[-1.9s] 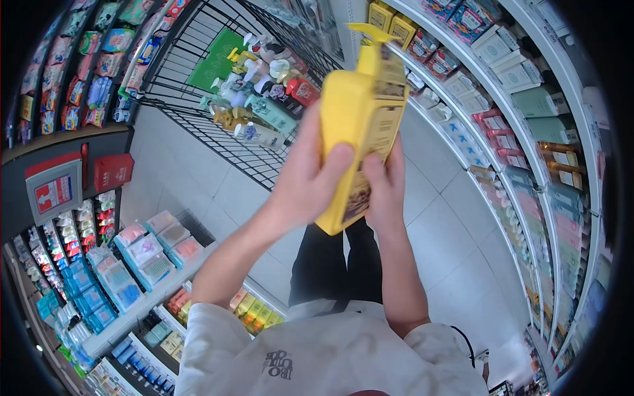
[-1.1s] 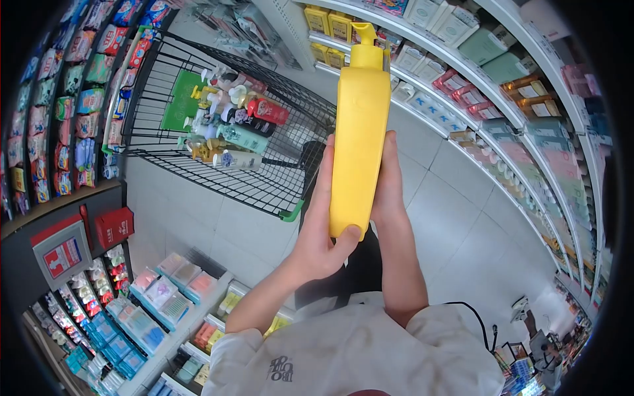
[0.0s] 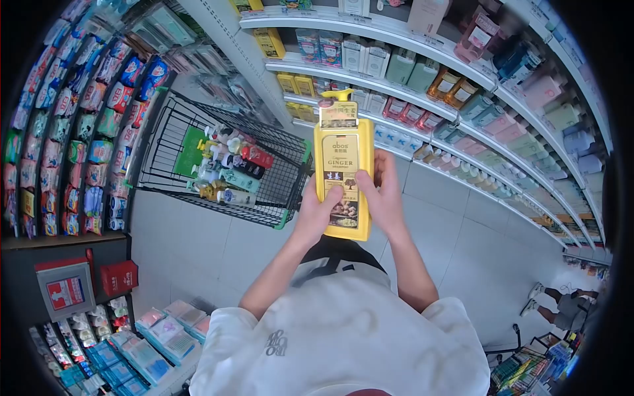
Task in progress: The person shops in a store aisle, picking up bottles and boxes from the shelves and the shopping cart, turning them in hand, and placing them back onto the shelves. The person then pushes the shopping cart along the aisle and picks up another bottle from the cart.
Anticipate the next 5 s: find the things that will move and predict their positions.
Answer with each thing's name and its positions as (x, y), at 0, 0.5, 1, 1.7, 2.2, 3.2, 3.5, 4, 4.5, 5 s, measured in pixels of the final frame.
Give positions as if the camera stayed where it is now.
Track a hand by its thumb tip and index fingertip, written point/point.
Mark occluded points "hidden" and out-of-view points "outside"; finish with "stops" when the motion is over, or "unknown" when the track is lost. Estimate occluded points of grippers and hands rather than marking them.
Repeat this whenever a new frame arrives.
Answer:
yellow ginger shampoo pump bottle: (344, 171) (349, 141) (323, 95) (294, 71) (274, 45) (277, 41) (278, 42) (285, 46) stops
left hand: (339, 184)/(337, 172) (318, 136)/(338, 140) (298, 90)/(308, 92) (274, 81)/(273, 78) (272, 52)/(283, 44) (279, 45)/(283, 45) (273, 94)/(273, 89) (253, 146)/(254, 143) (269, 160)/(269, 156) (299, 168)/(302, 171)
right hand: (356, 171)/(366, 154) (364, 131)/(367, 120) (327, 39)/(325, 45) (283, 50)/(289, 41) (274, 45)/(278, 36) (276, 36)/(281, 35) (279, 30)/(279, 29) (278, 44)/(269, 34) (389, 168)/(390, 169) (379, 158)/(377, 157)

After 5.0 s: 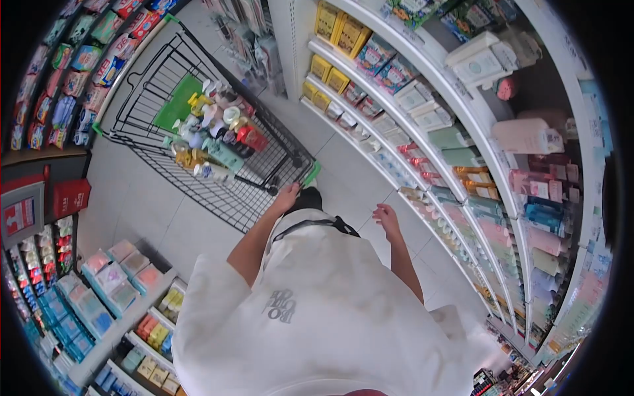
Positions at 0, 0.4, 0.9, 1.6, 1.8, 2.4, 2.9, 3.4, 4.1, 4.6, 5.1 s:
black wire shopping cart with green trim: (214, 137) (224, 140) (219, 134) (217, 135) (215, 135) (225, 141) (247, 163) (268, 183) (304, 216) (338, 240) (368, 255)
left hand: (296, 184)/(296, 183) (292, 200)/(288, 200) (286, 200)/(281, 208) (288, 204)/(285, 208) (293, 204)/(287, 208) (304, 213)/(294, 219) (328, 242)/(316, 244) (350, 260)/(338, 262) (387, 277)/(379, 280) (413, 288)/(402, 291) (433, 296)/(421, 299)
right hand: (379, 211)/(377, 206) (381, 285)/(379, 282) (329, 315)/(328, 313) (363, 305)/(362, 299) (375, 305)/(376, 297) (362, 322)/(362, 317) (351, 349)/(353, 343) (347, 343)/(347, 339) (415, 347)/(416, 344) (404, 370)/(402, 367) (402, 366)/(402, 364)

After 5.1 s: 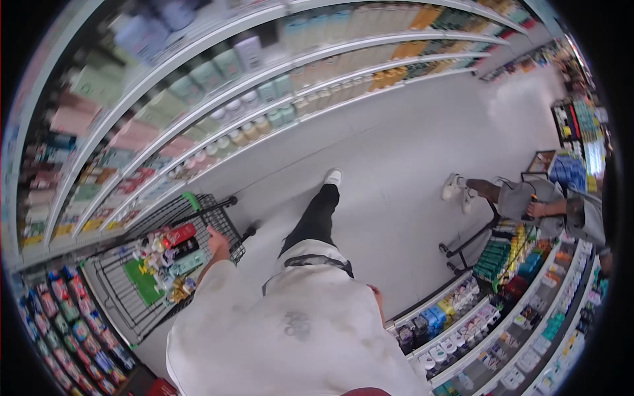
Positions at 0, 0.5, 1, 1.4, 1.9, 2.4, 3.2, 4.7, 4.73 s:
black wire shopping cart with green trim: (166, 263) (196, 233) (235, 194) (274, 189) (331, 162) (373, 137) (439, 111) (486, 88) (487, 88)
left hand: (208, 225)/(223, 234) (250, 205)/(242, 215) (286, 170)/(284, 188) (326, 161)/(321, 180) (378, 150)/(370, 165) (410, 139)/(405, 148) (451, 111)/(443, 119) (490, 99)/(482, 98) (490, 100)/(483, 98)
right hand: (368, 288)/(367, 284) (426, 241)/(423, 237) (434, 211)/(431, 209) (474, 205)/(471, 200) (486, 176)/(483, 174) (499, 128)/(496, 127) (519, 130)/(516, 129) (539, 137)/(537, 136) (540, 138)/(537, 136)

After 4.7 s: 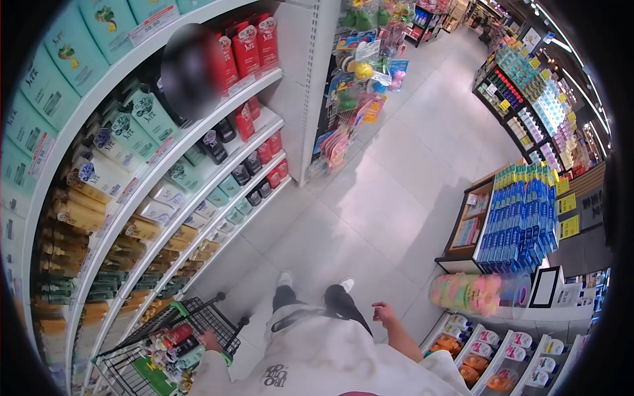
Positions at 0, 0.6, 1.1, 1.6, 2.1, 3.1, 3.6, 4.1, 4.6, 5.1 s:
black wire shopping cart with green trim: (170, 350) (204, 340) (225, 319) (247, 300) (258, 280) (266, 263) (257, 256) (252, 253) (244, 253) (246, 244)
left hand: (213, 330)/(205, 330) (258, 309)/(244, 310) (301, 291)/(283, 300) (310, 272)/(311, 275) (316, 246)/(319, 249) (340, 229)/(331, 237) (335, 229)/(328, 235) (330, 224)/(324, 230) (318, 219)/(314, 225) (316, 215)/(311, 223)
right hand: (376, 309)/(372, 306) (417, 301)/(413, 298) (422, 287)/(417, 284) (431, 247)/(430, 246) (438, 208)/(434, 209) (440, 201)/(435, 200) (439, 212)/(434, 210) (442, 205)/(436, 204) (438, 213)/(433, 212) (436, 215)/(430, 214)

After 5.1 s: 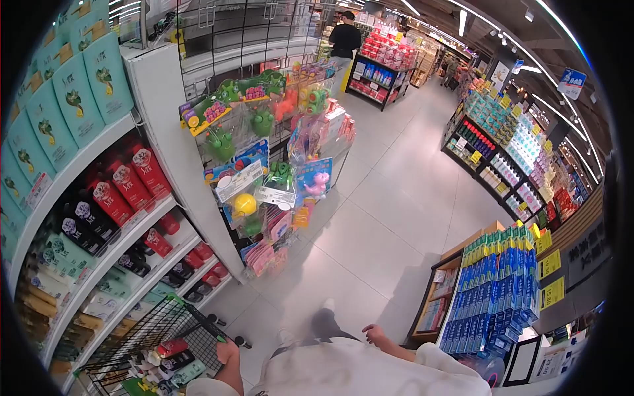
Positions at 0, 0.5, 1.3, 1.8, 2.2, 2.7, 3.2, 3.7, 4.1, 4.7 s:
black wire shopping cart with green trim: (160, 359) (159, 361) (162, 358) (163, 359) (164, 359) (161, 368) (161, 370) (168, 372) (174, 372) (175, 375)
left hand: (227, 339)/(224, 344) (224, 338)/(221, 343) (223, 335)/(221, 341) (223, 335)/(221, 341) (222, 334)/(221, 339) (222, 335)/(220, 341) (222, 335)/(221, 341) (226, 337)/(224, 344) (234, 344)/(231, 350) (239, 352)/(236, 357)
right hand: (369, 334)/(362, 331) (366, 335)/(361, 333) (418, 219)/(414, 211) (510, 243)/(492, 186) (518, 249)/(506, 192) (416, 248)/(393, 212) (404, 243)/(385, 215) (429, 208)/(411, 187) (441, 162)/(425, 145) (310, 246)/(308, 246)

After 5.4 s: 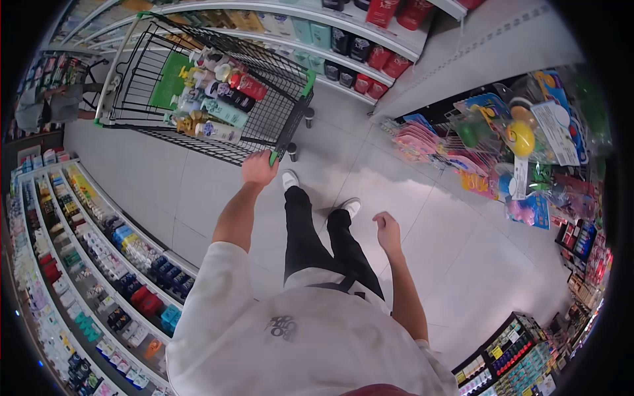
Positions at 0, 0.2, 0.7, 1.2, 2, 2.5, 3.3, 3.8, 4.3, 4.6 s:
black wire shopping cart with green trim: (210, 95) (207, 89) (205, 82) (200, 77) (205, 66) (207, 65) (194, 74) (196, 77) stops
left hand: (275, 159)/(268, 158) (276, 154)/(270, 152) (279, 146)/(272, 144) (222, 118)/(222, 110) (203, 112)/(201, 113) (203, 110)/(201, 111) (205, 111)/(200, 114) (205, 118)/(201, 119) stops
right hand: (379, 217)/(376, 217) (349, 164)/(346, 161) (292, 98)/(295, 99) (293, 91)/(297, 92) (297, 79)/(301, 77) (296, 77)/(301, 75) (301, 80)/(306, 85) (291, 109)/(301, 116) stops

